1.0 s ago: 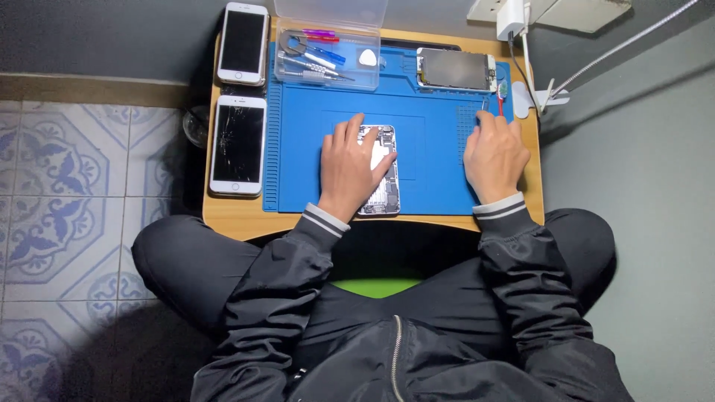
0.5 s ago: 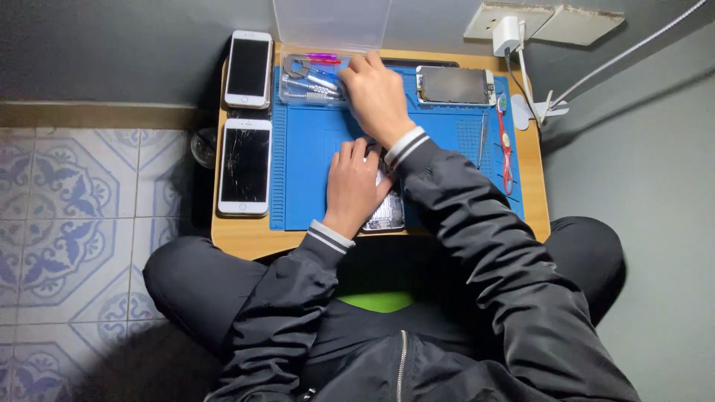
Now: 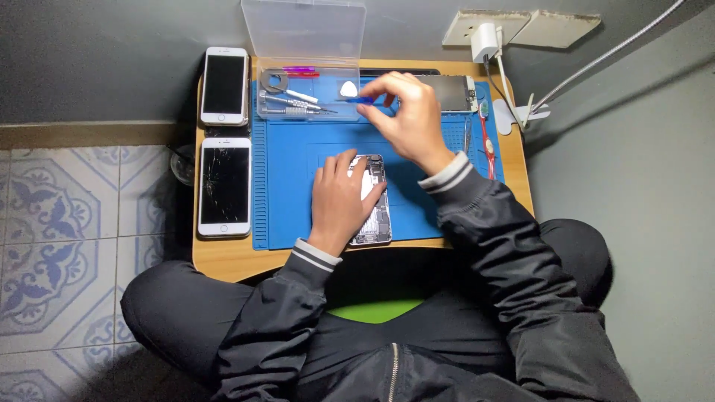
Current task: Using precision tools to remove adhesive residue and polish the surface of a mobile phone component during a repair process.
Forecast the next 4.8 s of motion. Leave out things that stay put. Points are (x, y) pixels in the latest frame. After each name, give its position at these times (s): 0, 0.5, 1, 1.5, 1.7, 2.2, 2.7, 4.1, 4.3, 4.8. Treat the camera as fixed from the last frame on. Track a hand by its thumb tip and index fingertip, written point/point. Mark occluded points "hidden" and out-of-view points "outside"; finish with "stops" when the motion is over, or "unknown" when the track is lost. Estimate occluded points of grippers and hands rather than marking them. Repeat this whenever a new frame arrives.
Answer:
small blue screwdriver: (356, 100) (402, 136) (399, 132) (385, 137) (385, 138) (385, 137) (384, 137) (379, 134) stops
right hand: (360, 108)/(361, 99) (400, 137)/(403, 125) (393, 139)/(404, 117) (380, 142)/(393, 124) (380, 142)/(392, 124) (379, 143)/(391, 125) (380, 136)/(384, 125) (376, 137)/(375, 127) stops

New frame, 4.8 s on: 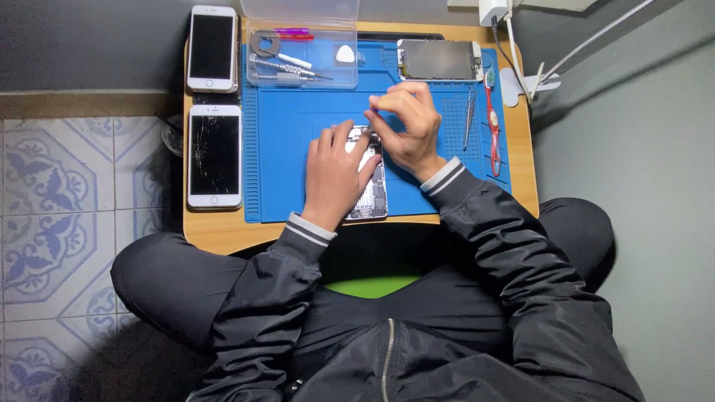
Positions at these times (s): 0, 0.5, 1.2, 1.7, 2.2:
small blue screwdriver: (372, 112) (371, 108) (373, 115) (376, 86) (290, 54)
left hand: (379, 153)/(367, 135) (379, 152)/(367, 135) (381, 152)/(368, 135) (377, 154)/(370, 127) (370, 163)/(363, 149)
right hand: (366, 107)/(369, 98) (368, 104)/(369, 95) (367, 109)/(374, 107) (378, 85)/(390, 78) (306, 61)/(303, 55)

